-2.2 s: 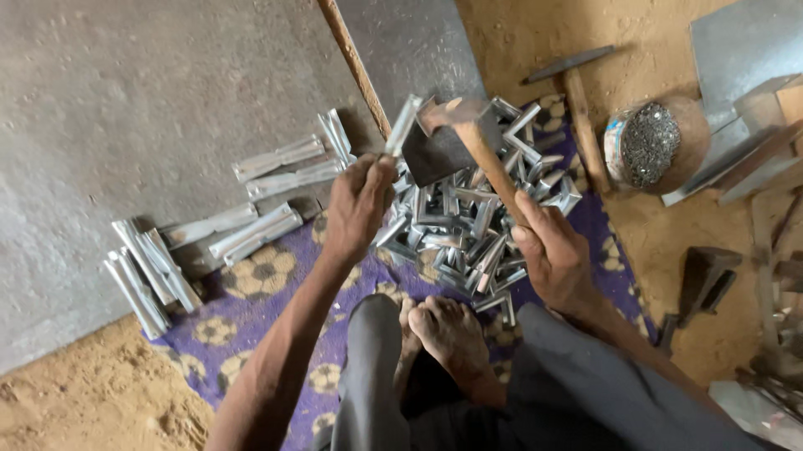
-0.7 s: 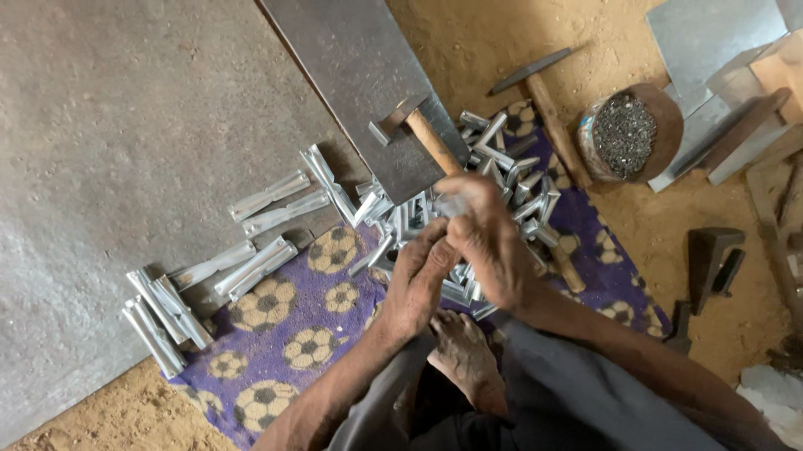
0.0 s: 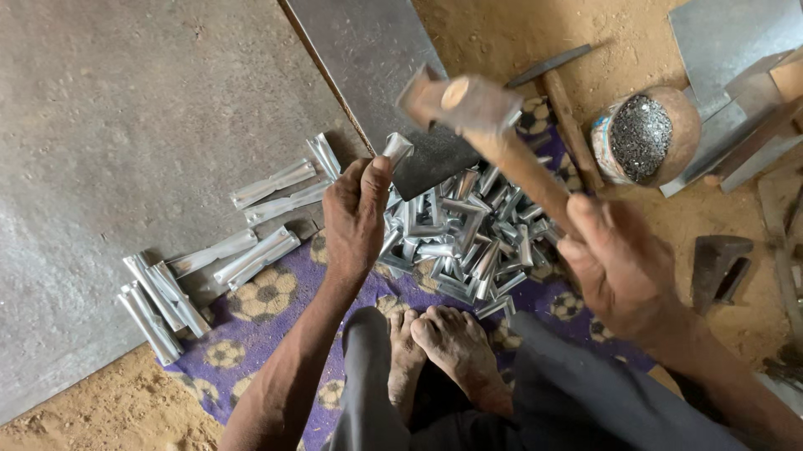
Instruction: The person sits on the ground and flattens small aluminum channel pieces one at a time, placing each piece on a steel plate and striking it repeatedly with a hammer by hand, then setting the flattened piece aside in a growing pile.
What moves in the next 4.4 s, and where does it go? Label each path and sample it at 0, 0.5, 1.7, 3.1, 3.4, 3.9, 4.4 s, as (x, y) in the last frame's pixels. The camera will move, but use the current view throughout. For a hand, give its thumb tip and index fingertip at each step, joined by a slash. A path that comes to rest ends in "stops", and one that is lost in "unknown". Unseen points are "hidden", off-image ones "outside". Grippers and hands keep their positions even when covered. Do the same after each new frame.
wooden-handled flat-faced hammer: (529, 175) (501, 165) (465, 157) (490, 202) (479, 179) (479, 155) (487, 152)
aluminum channel piece: (395, 150) (404, 151) (410, 148) (397, 134) (397, 135) (397, 135) (374, 198)
aluminum channel piece: (274, 184) (274, 184) (274, 184) (274, 184) (274, 184) (274, 184) (292, 173)
left hand: (379, 163)/(387, 196) (387, 169)/(392, 178) (403, 163)/(397, 171) (377, 146)/(362, 186) (377, 147)/(361, 184) (382, 144)/(364, 179) (279, 169)/(285, 150)
right hand: (557, 232)/(572, 192) (545, 241)/(548, 192) (520, 214)/(515, 177) (530, 247)/(528, 221) (526, 235)/(523, 201) (506, 209)/(506, 168) (517, 213)/(513, 171)

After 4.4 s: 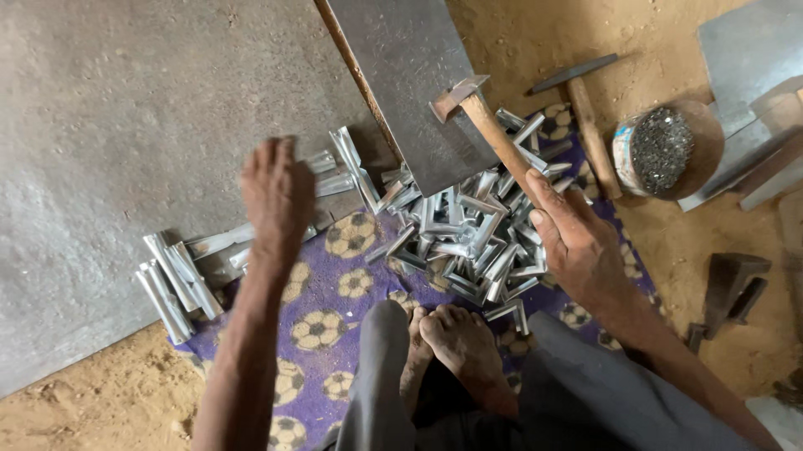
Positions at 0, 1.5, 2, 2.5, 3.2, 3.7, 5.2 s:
wooden-handled flat-faced hammer: (509, 154) (492, 184) (503, 166) (514, 173) (497, 164) (500, 180) (512, 174)
aluminum channel piece: (314, 164) (413, 153) (419, 147) (412, 150) (464, 208) (478, 256) (422, 145)
left hand: (301, 159)/(307, 141) (410, 173)/(400, 176) (407, 174)/(399, 180) (401, 179)/(413, 199) (432, 219)/(423, 213) (464, 255)/(455, 243) (413, 156)/(413, 187)
right hand: (535, 216)/(535, 174) (531, 234)/(529, 203) (536, 224)/(539, 189) (533, 224)/(537, 192) (512, 228)/(524, 172) (469, 281)/(456, 250) (560, 242)/(569, 198)

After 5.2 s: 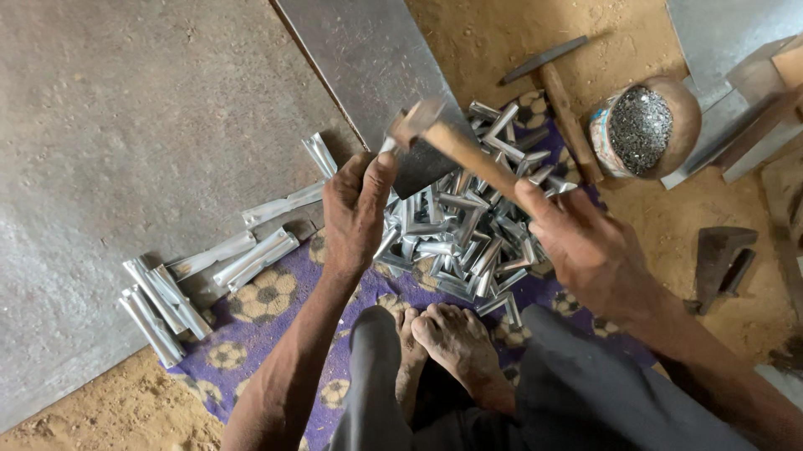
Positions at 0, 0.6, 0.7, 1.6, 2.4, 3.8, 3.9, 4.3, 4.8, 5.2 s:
wooden-handled flat-faced hammer: (486, 168) (567, 168) (557, 195) (462, 151) (502, 179) (460, 147) (462, 138) (480, 143) (481, 146) (485, 153)
aluminum channel piece: (389, 147) (407, 146) (407, 146) (409, 143) (410, 149) (384, 131) (388, 134) (334, 200) stops
aluminum channel piece: (321, 157) (321, 157) (321, 157) (321, 157) (321, 157) (321, 157) (321, 157) (322, 161) (288, 182) (291, 177)
left hand: (384, 158)/(389, 188) (396, 173)/(392, 160) (397, 173)/(392, 160) (402, 157)/(394, 168) (398, 177)/(388, 168) (374, 152)/(362, 187) (387, 162)/(375, 190) (317, 174)/(336, 149) (264, 190)/(269, 175) (269, 202)/(276, 193)
right hand: (540, 232)/(544, 188) (575, 238)/(595, 204) (558, 242)/(572, 210) (519, 201)/(505, 163) (530, 234)/(530, 197) (503, 194)/(493, 157) (503, 193)/(490, 153) (509, 204)/(507, 159) (510, 207)/(507, 160) (513, 214)/(512, 170)

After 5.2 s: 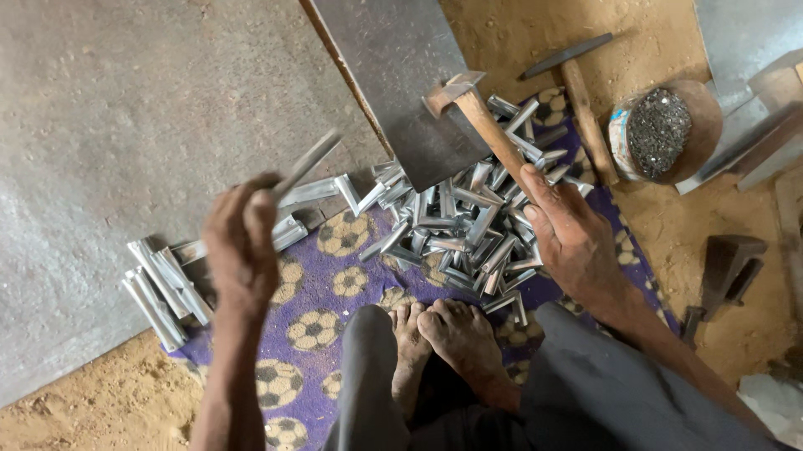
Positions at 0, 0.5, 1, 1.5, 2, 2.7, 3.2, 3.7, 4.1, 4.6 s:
wooden-handled flat-faced hammer: (504, 149) (515, 169) (493, 191) (504, 154) (498, 159) (487, 156) (509, 154) stops
aluminum channel piece: (305, 164) (405, 137) (399, 147) (410, 134) (401, 139) (427, 165) (460, 222) (484, 216) (464, 185) (403, 141)
left hand: (280, 189)/(287, 180) (387, 169)/(381, 163) (397, 163)/(389, 155) (396, 165)/(388, 162) (386, 165)/(401, 189) (390, 183)/(383, 186) (448, 224)/(431, 213) (474, 235)/(440, 181) (442, 195)/(464, 182) (393, 158)/(402, 181)
right hand: (529, 212)/(530, 168) (541, 229)/(549, 192) (527, 226)/(527, 200) (532, 204)/(534, 168) (529, 209)/(533, 176) (505, 201)/(513, 150) (447, 236)/(436, 205) (454, 223)/(448, 184) (468, 204)/(456, 157) (497, 188)/(510, 145)

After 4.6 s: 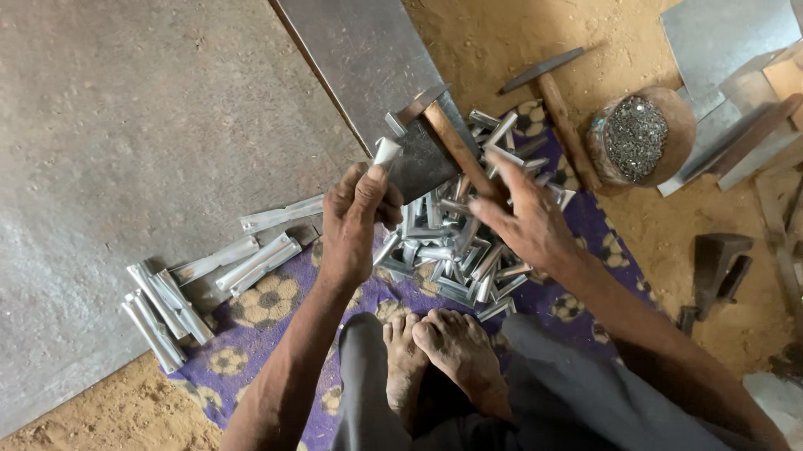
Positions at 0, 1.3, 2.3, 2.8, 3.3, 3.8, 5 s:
wooden-handled flat-faced hammer: (467, 162) (518, 207) (507, 174) (494, 189) (492, 195) (450, 152) (482, 154)
aluminum channel piece: (384, 157) (404, 150) (403, 151) (385, 146) (388, 140) (393, 141) (453, 230)
aluminum channel piece: (284, 214) (284, 214) (284, 214) (284, 214) (284, 214) (284, 214) (255, 181)
left hand: (377, 173)/(388, 195) (398, 180)/(394, 169) (398, 179)/(391, 173) (375, 168)/(381, 185) (377, 154)/(362, 191) (381, 158)/(367, 195) (248, 198)/(260, 198)
right hand: (481, 198)/(492, 156) (529, 248)/(535, 225) (531, 236)/(531, 199) (520, 245)/(526, 210) (518, 242)/(521, 218) (504, 204)/(496, 167) (510, 211)/(511, 168)

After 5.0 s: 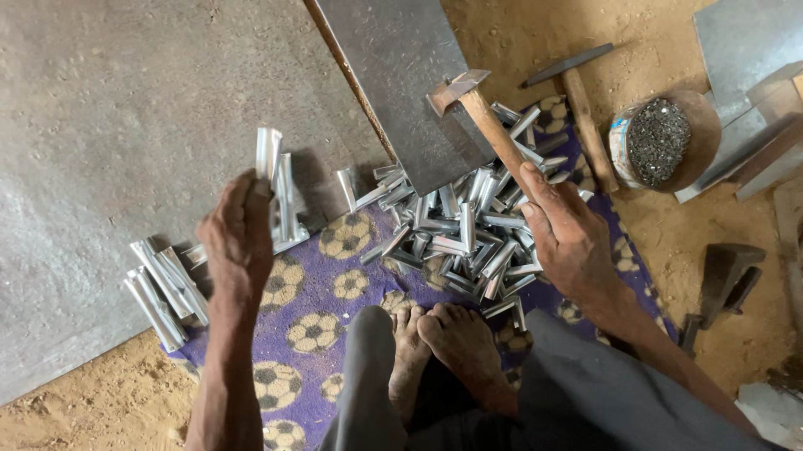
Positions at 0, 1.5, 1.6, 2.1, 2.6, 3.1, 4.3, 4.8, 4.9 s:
wooden-handled flat-faced hammer: (506, 149) (503, 161) (520, 166) (474, 192) (491, 171) (491, 171) (501, 164) (517, 170) (528, 185)
aluminum channel piece: (267, 163) (411, 149) (406, 148) (400, 152) (448, 204) (478, 261) (416, 144) stops
left hand: (258, 180)/(269, 180) (398, 174)/(396, 176) (394, 173)/(405, 191) (389, 174)/(403, 195) (421, 210)/(408, 211) (461, 263)/(455, 246) (399, 161)/(402, 193) (404, 160)/(409, 188) (405, 161)/(409, 189)
right hand: (526, 209)/(531, 165) (530, 219)/(533, 183) (540, 223)/(548, 188) (513, 237)/(516, 211) (505, 221)/(513, 174) (466, 274)/(455, 244) (524, 214)/(527, 175) (552, 246)/(557, 200) (555, 247)/(560, 204)

